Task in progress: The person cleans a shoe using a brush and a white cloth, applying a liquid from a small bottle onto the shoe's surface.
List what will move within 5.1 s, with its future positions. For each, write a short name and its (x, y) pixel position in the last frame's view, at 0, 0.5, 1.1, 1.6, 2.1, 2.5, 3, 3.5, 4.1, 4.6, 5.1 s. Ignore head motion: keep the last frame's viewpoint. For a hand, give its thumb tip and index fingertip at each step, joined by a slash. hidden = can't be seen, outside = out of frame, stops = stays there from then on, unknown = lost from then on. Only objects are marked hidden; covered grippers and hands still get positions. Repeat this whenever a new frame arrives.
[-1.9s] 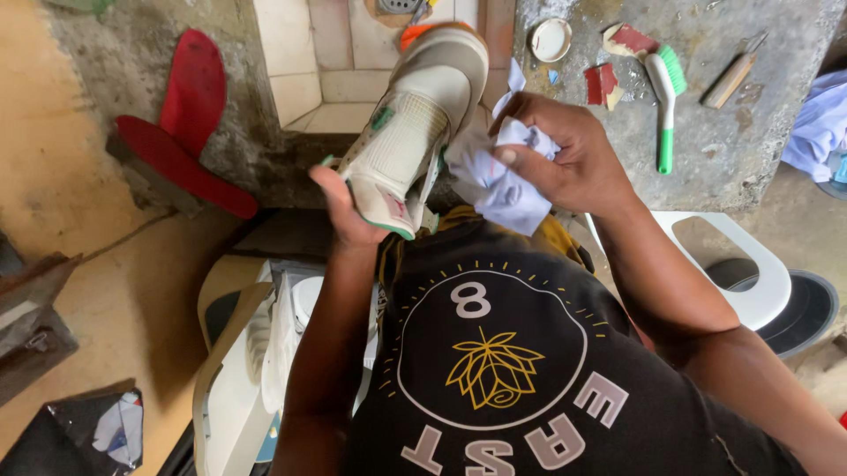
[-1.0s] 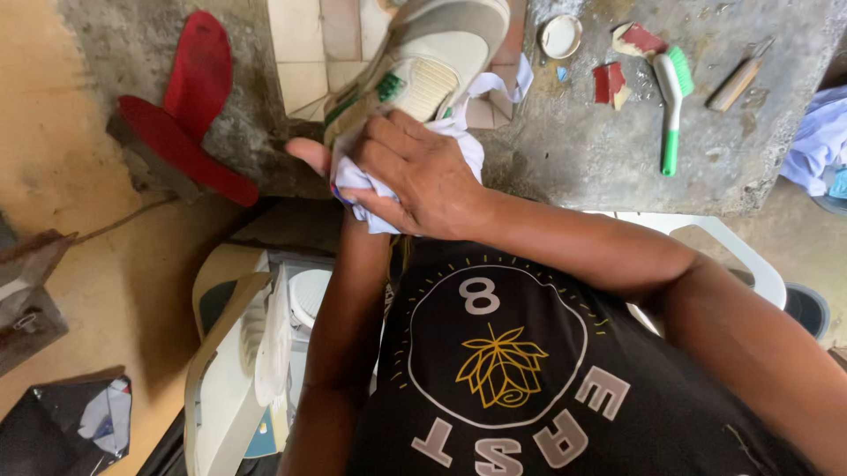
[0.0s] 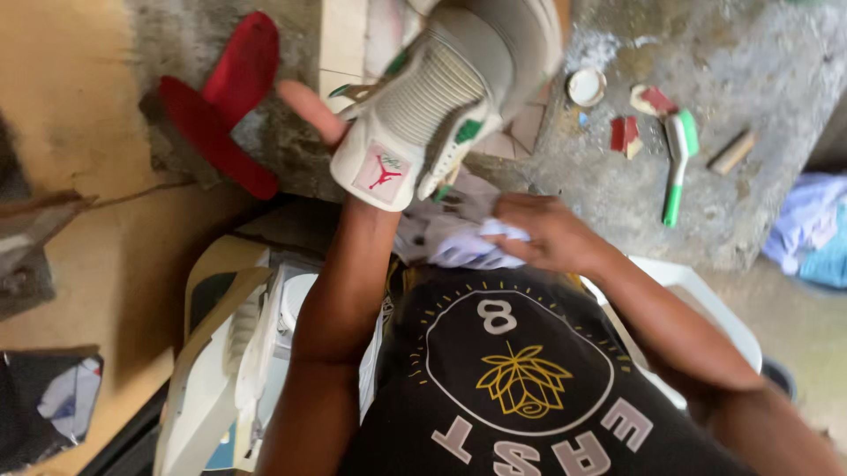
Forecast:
white and green sneaker: (443, 99) (458, 119) (426, 136) (425, 134) (436, 123) (388, 159) (406, 152) (417, 166) (420, 170) (415, 174) (395, 167)
white cloth: (461, 233) (510, 219) (504, 214) (566, 208) stops
left hand: (285, 90)/(418, 50) (325, 90)/(453, 87) (292, 123)/(401, 116) (295, 120)/(399, 109) (311, 121)/(404, 94) (292, 172)/(360, 137) (353, 156)/(405, 133) (367, 182)/(395, 157) (318, 148)/(382, 151) (304, 146)/(395, 146) (312, 159)/(365, 165)
right hand: (495, 241)/(498, 231) (537, 221)/(546, 212) (526, 241)/(528, 208) (455, 272)/(435, 213) (409, 278)/(377, 205) (624, 172)/(639, 156) (715, 89)/(743, 75) unknown

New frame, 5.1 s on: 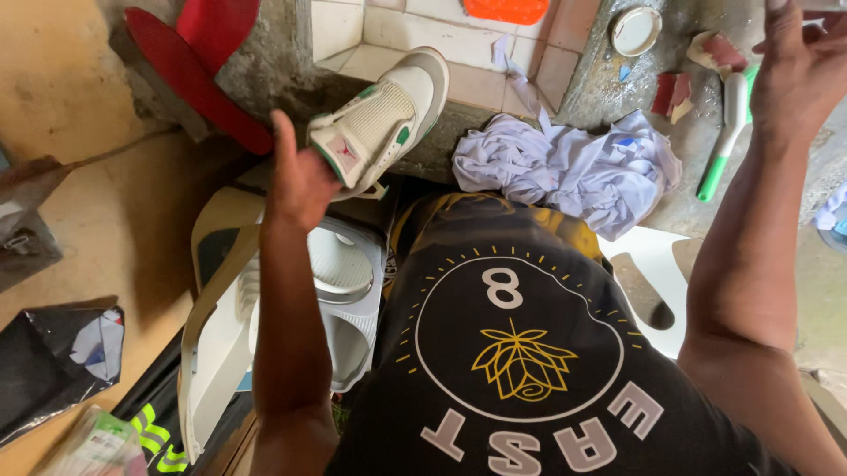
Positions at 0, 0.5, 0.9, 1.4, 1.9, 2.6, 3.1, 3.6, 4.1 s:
small clear bottle: (814, 7) (604, 150) (604, 155) (597, 149) (601, 123) (685, 28) (690, 25) (689, 21) (693, 17)
small white bottle cap: hidden (577, 145) (573, 143) (568, 142) (553, 135) (532, 124) (549, 119) stops
left hand: (277, 117)/(343, 120) (560, 178)/(578, 116) (584, 158)/(585, 127) (581, 165)/(588, 117) (577, 92)/(552, 105) (550, 140)/(537, 119) (549, 136)/(549, 107) (549, 134)/(550, 102) (548, 134)/(540, 110)
right hand: (780, 21)/(791, 6) (588, 169)/(589, 127) (574, 180)/(582, 146) (586, 171)/(589, 127) (606, 144)/(617, 101) (704, 53)/(711, 3) (715, 46)/outside (717, 42)/outside (726, 35)/outside

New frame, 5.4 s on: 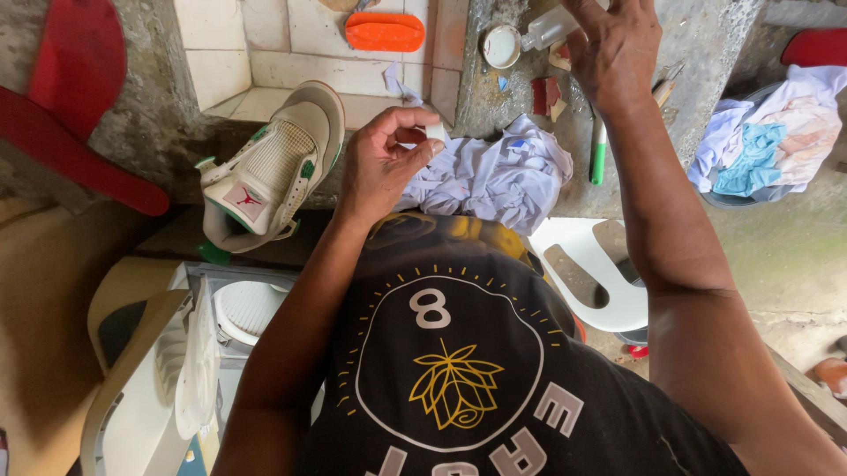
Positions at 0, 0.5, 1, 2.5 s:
small clear bottle: (551, 28) (545, 31) (544, 31) (481, 149)
left hand: (438, 148)/(433, 122) (437, 146)/(433, 120) (438, 144)/(433, 117) (460, 158)/(450, 103)
right hand: (582, 41)/outside (580, 45)/(562, 2) (580, 46)/(562, 5) (467, 176)/(459, 130)

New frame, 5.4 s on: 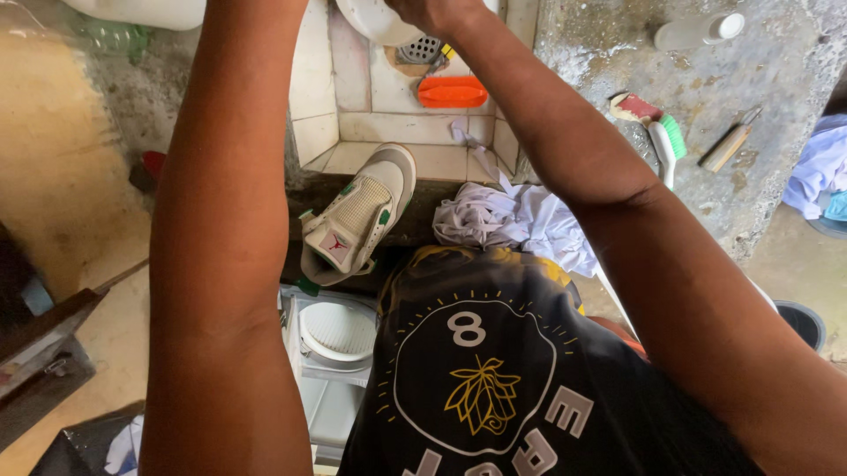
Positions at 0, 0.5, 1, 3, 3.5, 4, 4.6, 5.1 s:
white and green sneaker: (359, 214) (359, 214) (359, 214) (360, 198) (352, 185) (349, 173) (343, 187) (340, 180)
green and white brush: (667, 152) (667, 152) (667, 152) hidden (360, 167) (343, 207) (356, 163) (352, 235)
round white jar lid: hidden hidden (468, 70) hidden (503, 163) stops

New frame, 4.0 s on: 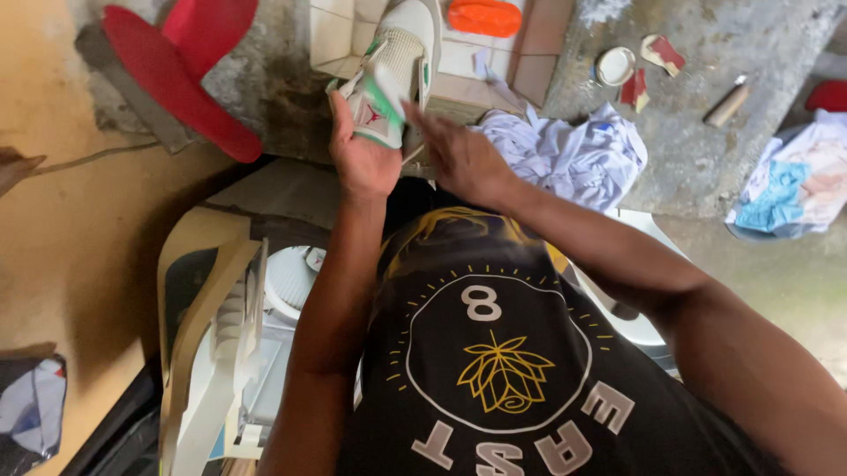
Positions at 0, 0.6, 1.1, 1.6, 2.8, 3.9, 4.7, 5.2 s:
white and green sneaker: (392, 77) (382, 92) (388, 77) (381, 70) (386, 69) (395, 79) stops
green and white brush: (394, 106) (402, 65) (388, 149) (385, 120) (398, 103) (428, 13) (421, 76) (415, 83)
left hand: (337, 102)/(373, 82) (347, 113)/(370, 84) (328, 103)/(368, 76) (311, 105)/(364, 73) (298, 114)/(370, 65) (387, 89)/(395, 77) (402, 96)/(403, 87) (401, 77)/(404, 82)
right hand: (432, 174)/(402, 122) (423, 122)/(418, 71) (427, 177)/(412, 131) (419, 170)/(391, 120) (436, 134)/(401, 84) (414, 67)/(421, 48) (449, 108)/(420, 67) outside

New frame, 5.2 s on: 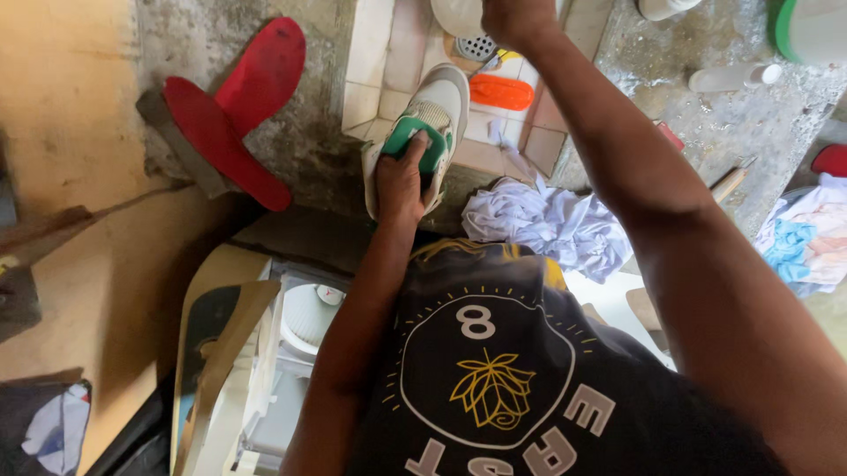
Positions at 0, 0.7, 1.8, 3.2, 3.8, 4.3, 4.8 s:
white and green sneaker: (418, 136) (422, 118) (422, 122) (412, 138) (437, 162) (448, 161) (443, 156)
green and white brush: (429, 145) (423, 151) (433, 132) (445, 92) (642, 161) (539, 174) (464, 124)
left hand: (419, 135)/(421, 138) (348, 123)/(422, 100) (392, 115)/(420, 104) (420, 144)/(412, 128) (424, 159)/(430, 154) (395, 145)/(439, 144) (378, 148)/(445, 138)
right hand: (490, 7)/(495, 18) (455, 188)/(424, 144) (461, 176)/(436, 132) (461, 150)/(438, 101) (647, 185)/(638, 160) (563, 229)/(548, 196) (480, 176)/(467, 130)

